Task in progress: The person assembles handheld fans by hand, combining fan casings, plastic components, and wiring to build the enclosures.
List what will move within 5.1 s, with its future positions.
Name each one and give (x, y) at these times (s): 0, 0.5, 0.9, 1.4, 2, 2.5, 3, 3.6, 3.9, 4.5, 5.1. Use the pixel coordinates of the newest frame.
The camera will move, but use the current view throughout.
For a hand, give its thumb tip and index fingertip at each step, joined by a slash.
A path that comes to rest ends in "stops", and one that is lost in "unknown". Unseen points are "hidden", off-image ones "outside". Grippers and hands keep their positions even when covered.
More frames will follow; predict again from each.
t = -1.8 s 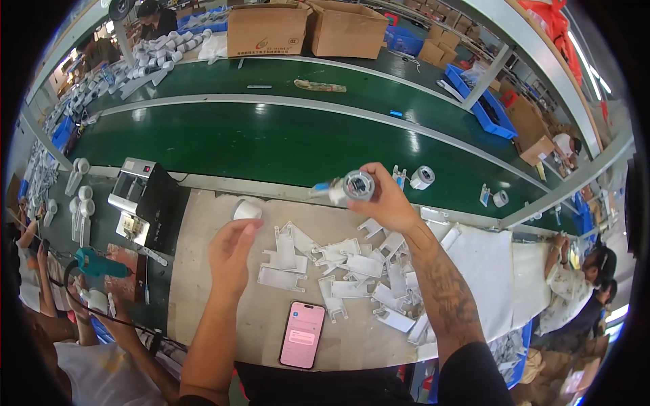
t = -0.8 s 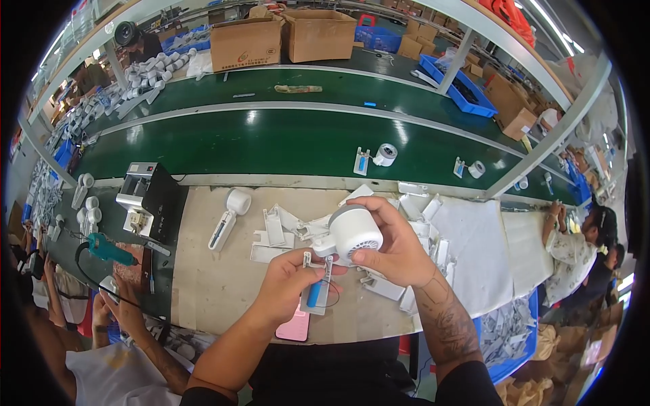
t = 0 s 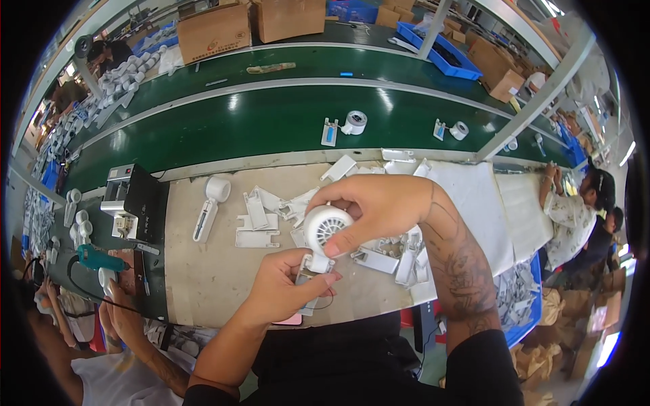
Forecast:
white handheld fan with blue battery: (322, 249) (247, 234) (268, 229) (282, 235) (284, 236) (250, 238) (210, 249) (201, 250) stops
white handheld fan with blue battery: (344, 127) (344, 127) (344, 127) (344, 127) (344, 127) (344, 127) (344, 127) (278, 130) (292, 204) (298, 236) (315, 262)
white plastic handle cover: (378, 262) (369, 259) (360, 254) (320, 246) (320, 246) (275, 251) (221, 264) (206, 267) (198, 268) stops
left hand: (332, 279)/(335, 268) (258, 241)/(261, 228) (274, 235)/(284, 222) (301, 245)/(299, 227) (305, 246)/(300, 228) (255, 248)/(263, 234) (223, 262)/(216, 255) (205, 242)/(199, 232) (259, 203)/(302, 213) (288, 249)/(303, 242) (317, 277)/(321, 269)
right hand: (332, 256)/(313, 224) (373, 260)/(374, 247) (370, 268)/(371, 240) (324, 265)/(324, 234) (325, 262)/(331, 234) (286, 265)/(298, 270) (295, 176)/(308, 179) (299, 153)/(303, 122) (318, 218)/(316, 175) (325, 244)/(316, 190) (334, 260)/(310, 219)

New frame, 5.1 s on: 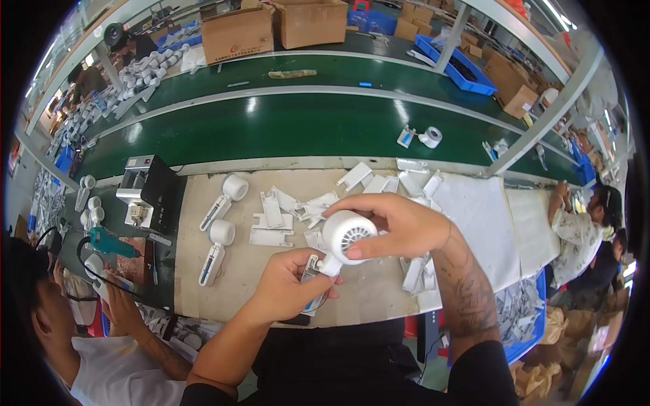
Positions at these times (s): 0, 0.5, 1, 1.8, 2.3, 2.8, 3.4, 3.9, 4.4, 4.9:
white handheld fan with blue battery: (333, 256) (298, 244) (280, 232) (298, 236) (231, 277) (226, 256) stops
white handheld fan with blue battery: (420, 137) (420, 137) (420, 137) (420, 137) (396, 132) (378, 141) (362, 223) (356, 233) (358, 249) (351, 259)
white plastic handle cover: hidden hidden (404, 213) (332, 247) (232, 293) (220, 271) stops
left hand: (330, 274)/(335, 267) (302, 251)/(312, 247) (284, 235)/(294, 227) (309, 239)/(310, 223) (234, 290)/(222, 285) (219, 241)/(212, 238) (319, 225)/(339, 232) (337, 254)/(351, 242) (348, 266)/(353, 256) (347, 281)/(349, 270)
right hand: (350, 257)/(328, 217) (347, 215)/(341, 193) (398, 225)/(404, 206) (334, 261)/(341, 255) (392, 148)/(394, 127) (381, 159)/(392, 140) (382, 235)/(375, 202) (368, 239)/(366, 189) (371, 242)/(359, 207) (338, 260)/(329, 234)

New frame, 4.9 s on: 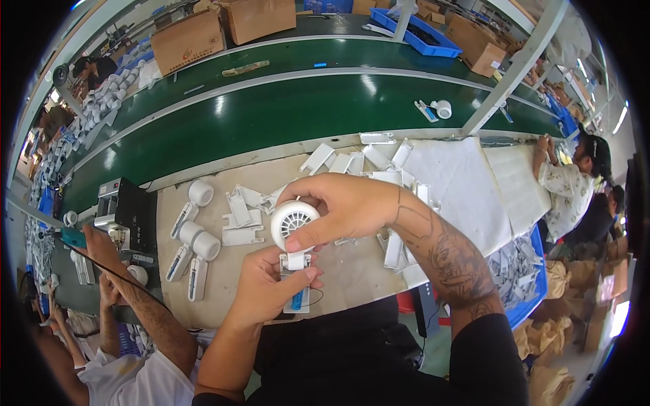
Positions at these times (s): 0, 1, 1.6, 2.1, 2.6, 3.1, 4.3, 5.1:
white handheld fan with blue battery: (296, 251) (294, 228) (304, 248) (252, 233) (258, 226) (259, 216) (199, 207) (214, 194)
white handheld fan with blue battery: (434, 110) (434, 110) (434, 110) (434, 110) (434, 110) (434, 110) (391, 112) (352, 159)
white plastic handle cover: hidden hidden hidden hidden (358, 189) (296, 223) (201, 219) (202, 212)
left hand: (314, 270)/(315, 259) (303, 252)/(306, 235) (317, 267)/(320, 257) (261, 241)/(267, 231) (249, 234)/(270, 223) (241, 225)/(264, 204) (206, 221)/(196, 222) (235, 182)/(241, 182)
right hand: (296, 251)/(287, 225) (307, 228)/(302, 188) (304, 235)/(300, 222) (344, 189)/(344, 176) (361, 200)/(356, 173) (316, 229)/(327, 224) (398, 123)/(409, 95) (374, 151)/(370, 123)

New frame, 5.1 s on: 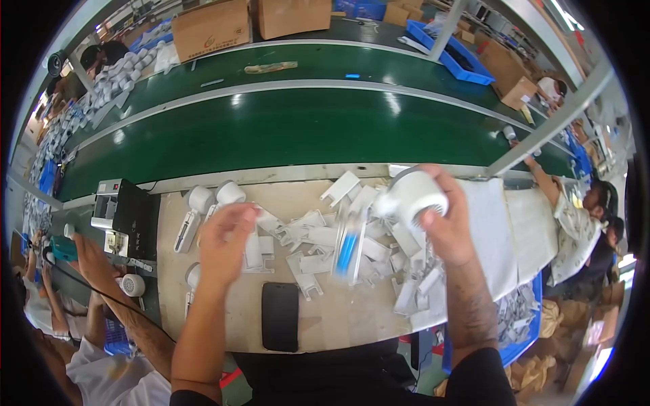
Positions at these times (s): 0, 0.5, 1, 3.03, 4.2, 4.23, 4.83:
white handheld fan with blue battery: (391, 213) (362, 271) (350, 290) (281, 267) (277, 320) stops
white plastic handle cover: (406, 295) (406, 295) hidden (411, 290) (314, 332) (321, 332) (310, 332)
left hand: (250, 213)/(256, 209) (321, 265)/(347, 265) (329, 299)/(345, 282) (285, 271)/(298, 254) (297, 328)/(295, 284) (295, 327)/(297, 284) (271, 330)/(279, 287)
right hand: (418, 213)/(415, 171) (390, 263)/(386, 219) (364, 291)/(366, 225) (401, 298)/(415, 286) (343, 342)/(361, 313) (344, 343)/(354, 312) (307, 344)/(328, 328)

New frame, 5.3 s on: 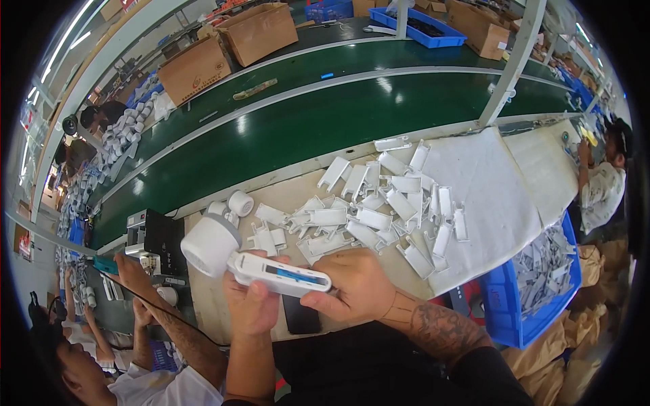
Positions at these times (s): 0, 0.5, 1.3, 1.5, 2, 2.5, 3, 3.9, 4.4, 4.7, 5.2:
white handheld fan with blue battery: (247, 265) (221, 285) (218, 286) (218, 286) (218, 286) (218, 286) (218, 286) hidden hidden hidden hidden
white plastic handle cover: (281, 281) (229, 306) (221, 303) (221, 303) (221, 303) (221, 303) (221, 303) hidden hidden hidden hidden
long dark gray speaker: hidden (466, 302) (452, 328) (464, 347) (357, 230) (269, 261) (260, 273) (272, 281) (269, 281) (268, 282) (275, 279)
thin black cable: hidden (460, 327) (477, 326) (493, 353) (445, 321) (383, 330) (409, 342) (365, 348) (418, 322) (420, 322) (414, 322)
left hand: (256, 288)/(252, 251) (229, 292)/(210, 289) (212, 293)/(192, 286) (231, 285)/(217, 271) (386, 266)/(362, 238) (281, 315)/(284, 268) (214, 287)/(299, 246) (213, 294)/(292, 260) (216, 297)/(304, 272) (219, 290)/(301, 267) (224, 287)/(298, 263)
right hand: (300, 303)/(320, 283) (498, 269)/(497, 281) (455, 340)/(460, 329) (464, 369)/(473, 355) (391, 305)/(418, 268) (344, 307)/(349, 302) (364, 322)/(367, 315) (321, 337)/(329, 331) (359, 270)/(362, 315) (370, 259)/(332, 311) (353, 277)/(322, 307)

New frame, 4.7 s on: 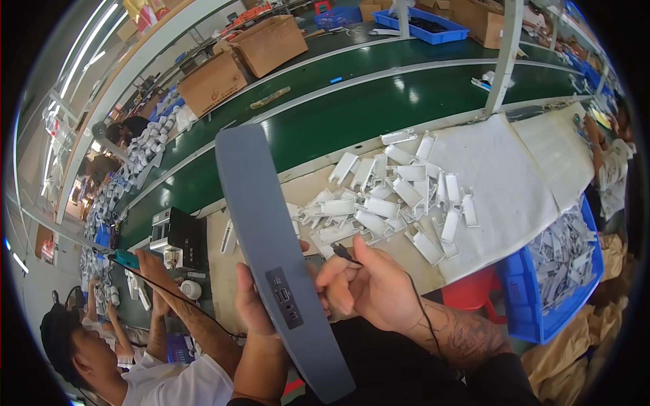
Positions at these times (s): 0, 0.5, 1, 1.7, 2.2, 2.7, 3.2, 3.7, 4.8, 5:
long dark gray speaker: (276, 264) (283, 263) (267, 263) (273, 246) (312, 233) (281, 236) (288, 239) (334, 251) (379, 263) (385, 263)
thin black cable: (418, 299) (411, 300) (440, 240) (530, 298) (417, 308) (360, 298) (365, 306) (393, 308) (454, 297) (456, 296)
left hand: (226, 262)/(303, 244) (232, 262)/(303, 244) (227, 250)/(279, 233) (253, 207)/(287, 190) (291, 264)/(332, 242) (273, 277)/(301, 241) (294, 280)/(301, 248) (328, 279)/(332, 261) (378, 245)/(385, 253) (384, 246)/(389, 252)
right hand: (363, 232)/(325, 281) (345, 247)/(319, 279) (402, 186)/(401, 212) (569, 205)/(573, 211) (387, 290)/(397, 286) (329, 280)/(340, 276) (334, 289)/(348, 284) (384, 311)/(390, 292) (456, 385)/(462, 377) (450, 384)/(456, 376)

